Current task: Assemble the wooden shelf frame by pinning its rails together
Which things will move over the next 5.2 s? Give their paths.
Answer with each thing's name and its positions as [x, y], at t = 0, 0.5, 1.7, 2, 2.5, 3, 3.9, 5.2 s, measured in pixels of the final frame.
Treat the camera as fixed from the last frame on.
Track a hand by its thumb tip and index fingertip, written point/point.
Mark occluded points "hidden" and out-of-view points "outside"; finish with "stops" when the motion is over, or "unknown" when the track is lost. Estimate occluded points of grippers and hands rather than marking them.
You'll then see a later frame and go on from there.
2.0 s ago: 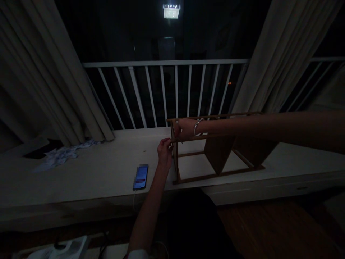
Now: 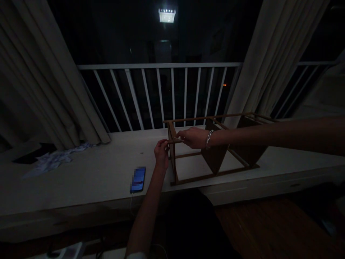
left hand: [167, 142]/[165, 141] [167, 143]/[165, 141] [167, 143]/[166, 142] [167, 143]/[166, 142] [167, 143]/[166, 142] [167, 142]/[164, 138] [165, 142]/[166, 138] [160, 143]/[160, 141]
right hand: [185, 141]/[179, 138] [175, 145]/[173, 145] [180, 136]/[180, 135] [176, 141]/[180, 136] [175, 138]/[183, 134] [174, 141]/[176, 138] [171, 143]/[175, 138] [191, 119]/[193, 119]

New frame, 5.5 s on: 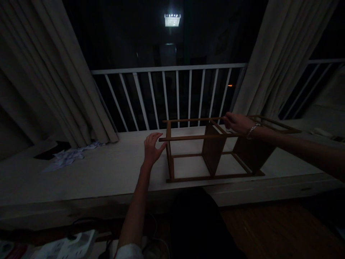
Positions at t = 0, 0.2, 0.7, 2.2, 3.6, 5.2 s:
wooden shelf frame: [216, 148] [216, 148] [217, 146] [211, 144] [208, 144] hidden

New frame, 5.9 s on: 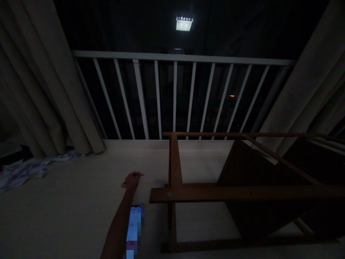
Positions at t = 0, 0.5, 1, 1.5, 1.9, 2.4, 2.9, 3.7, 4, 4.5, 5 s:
wooden shelf frame: hidden hidden [273, 202] [290, 212] [305, 217] [317, 219] [318, 220] [320, 220] outside outside [326, 235]

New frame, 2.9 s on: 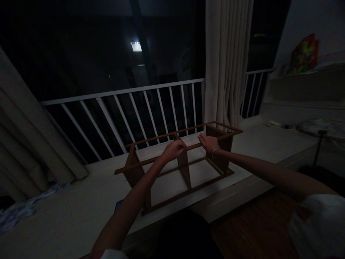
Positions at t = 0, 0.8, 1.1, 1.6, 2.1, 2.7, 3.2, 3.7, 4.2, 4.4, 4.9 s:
wooden shelf frame: [184, 160] [184, 159] [184, 160] [183, 161] [180, 163] [178, 163] [179, 162] stops
right hand: [199, 137]/[201, 139] [199, 137]/[202, 139] [198, 138]/[200, 138] [197, 139]/[199, 141] [195, 141]/[197, 143] [184, 143]/[185, 142] [186, 146]/[185, 146] [185, 147]/[185, 147] [185, 148]/[185, 148] [183, 149]/[183, 148] [182, 149]/[182, 150]

